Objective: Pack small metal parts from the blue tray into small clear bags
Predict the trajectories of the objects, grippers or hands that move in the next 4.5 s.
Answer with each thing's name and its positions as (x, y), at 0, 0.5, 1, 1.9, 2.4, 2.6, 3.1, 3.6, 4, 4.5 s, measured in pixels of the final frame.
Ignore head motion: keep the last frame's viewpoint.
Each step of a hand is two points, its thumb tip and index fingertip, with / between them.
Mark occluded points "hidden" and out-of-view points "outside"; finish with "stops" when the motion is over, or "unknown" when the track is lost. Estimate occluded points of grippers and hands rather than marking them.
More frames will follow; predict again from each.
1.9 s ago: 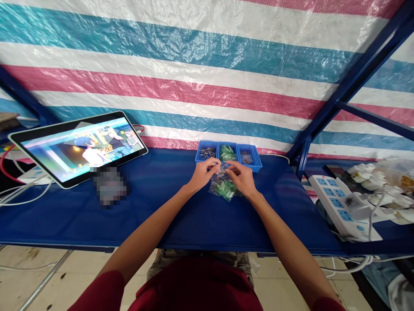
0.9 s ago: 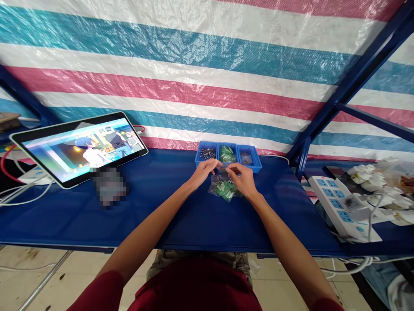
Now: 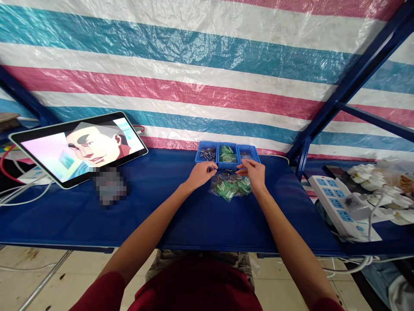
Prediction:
small clear bag of metal parts: hidden hidden (217, 180) (223, 169) (225, 168) (223, 170) (224, 164) (225, 168) hidden hidden
left hand: (216, 171)/(217, 170) (221, 176)/(224, 175) (218, 173)/(218, 177) (223, 166)/(219, 161) (224, 168)/(223, 170) (223, 168)/(223, 163) (223, 166)/(219, 166) (221, 165)/(222, 167) (219, 179)/(225, 176) (223, 171)/(223, 174)
right hand: (242, 159)/(241, 161) (237, 163)/(234, 165) (235, 164)/(232, 166) (230, 170)/(224, 164) (231, 167)/(226, 164) (227, 171)/(222, 168) (231, 167)/(228, 160) (231, 167)/(227, 167) (235, 167)/(230, 167) (230, 171)/(225, 169)

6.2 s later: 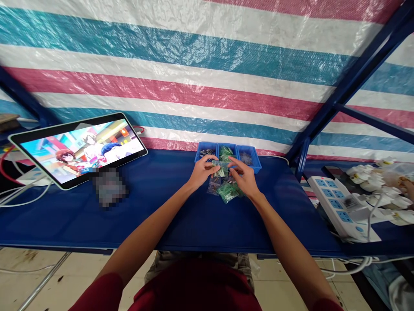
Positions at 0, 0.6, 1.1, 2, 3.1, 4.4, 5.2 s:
small clear bag of green parts: (223, 168) (224, 167) (225, 169) (225, 169) (227, 158) stops
small clear bag of metal parts: hidden hidden hidden hidden (214, 184) (224, 169) (222, 167)
left hand: (222, 167)/(218, 162) (223, 167)/(220, 162) (226, 172)/(225, 169) (223, 168)/(220, 162) (217, 182)/(213, 180) (222, 170)/(224, 165) (223, 167)/(222, 164)

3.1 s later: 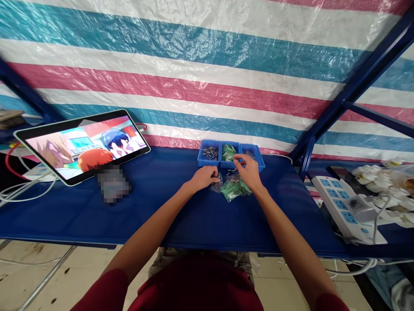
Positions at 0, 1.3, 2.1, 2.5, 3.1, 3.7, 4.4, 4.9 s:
small clear bag of metal parts: (217, 182) (227, 167) (226, 166) (226, 169) (227, 170) (226, 167) (249, 157) (249, 157)
small clear bag of dark metal parts: (215, 187) (215, 187) (215, 187) (215, 187) (215, 187) (215, 187) (215, 185) (222, 170)
left hand: (219, 181)/(215, 178) (225, 169)/(227, 164) (226, 166)/(225, 162) (228, 170)/(226, 169) (228, 168)/(226, 168) (225, 168)/(223, 167) (215, 193)/(214, 183) (224, 173)/(221, 173)
right hand: (235, 160)/(232, 158) (233, 168)/(228, 165) (230, 171)/(226, 164) (232, 167)/(229, 166) (232, 167)/(230, 169) (232, 166)/(229, 163) (253, 157)/(257, 151) (227, 170)/(227, 167)

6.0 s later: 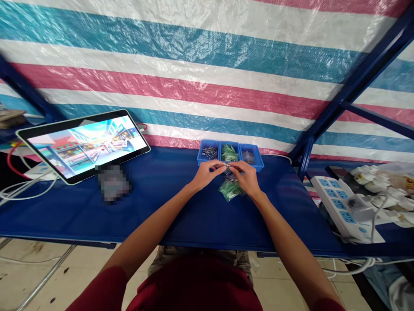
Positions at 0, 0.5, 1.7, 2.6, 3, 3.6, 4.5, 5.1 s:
small clear bag of dark metal parts: (227, 167) (227, 170) (226, 168) (247, 158) stops
pinch of dark screws: hidden hidden hidden hidden (227, 174) (226, 168) (219, 178) (226, 168)
left hand: (226, 168)/(226, 168) (226, 168)/(223, 171) (224, 163)/(224, 162) (224, 178)/(229, 178) (226, 178)/(225, 181) (224, 167)/(225, 168) (221, 183)/(220, 181) (226, 169)/(224, 167)
right hand: (230, 168)/(227, 166) (232, 167)/(226, 165) (231, 168)/(226, 167) (240, 163)/(240, 161) (239, 165)/(236, 165) (230, 167)/(228, 169) stops

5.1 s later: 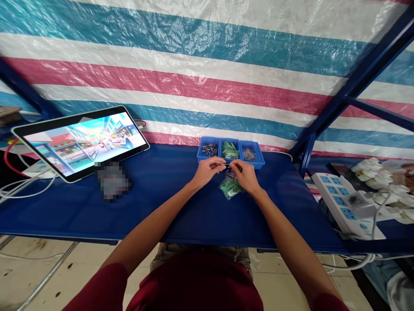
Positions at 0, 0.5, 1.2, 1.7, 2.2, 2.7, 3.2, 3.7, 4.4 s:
pinch of dark screws: (226, 165) (222, 164) (213, 157) hidden hidden hidden hidden hidden hidden
pinch of dark screws: hidden hidden hidden (227, 172) (227, 165) (228, 162) (226, 165) (209, 149) hidden
left hand: (226, 166)/(225, 164) (224, 162)/(225, 162) (219, 163)/(221, 163) (225, 172)/(226, 173) (225, 164)/(224, 168) (225, 165)/(229, 162) (227, 164)/(224, 161) (211, 152)/(212, 149) (225, 183)/(220, 184)
right hand: (230, 164)/(229, 169) (234, 160)/(231, 169) (231, 170)/(232, 173) (231, 171)/(230, 173) (230, 164)/(229, 168) (238, 158)/(234, 168) (229, 165)/(228, 169) (233, 161)/(233, 172) (235, 161)/(235, 170)

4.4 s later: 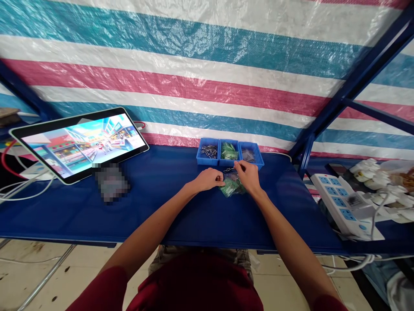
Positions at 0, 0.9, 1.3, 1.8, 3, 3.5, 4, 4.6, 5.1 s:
small clear bag of green parts: (228, 187) (226, 168) (225, 162) (224, 164) (225, 164) (228, 152) stops
small clear bag of green parts: hidden (224, 182) (224, 182) (224, 182) (224, 182) (224, 182) (225, 181) (224, 166) (226, 168)
left hand: (225, 184)/(220, 185) (226, 168)/(220, 166) (222, 160)/(225, 162) (223, 160)/(219, 159) (220, 160)/(220, 161) (219, 165)/(219, 168) (225, 190)/(218, 182) (228, 172)/(223, 168) (224, 163)/(223, 158)
right hand: (235, 162)/(234, 171) (234, 165)/(229, 159) (232, 164)/(229, 166) (230, 168)/(226, 164) (231, 164)/(230, 164) (232, 154)/(228, 150) (235, 159)/(231, 160) (230, 167)/(228, 160) (232, 168)/(227, 167)

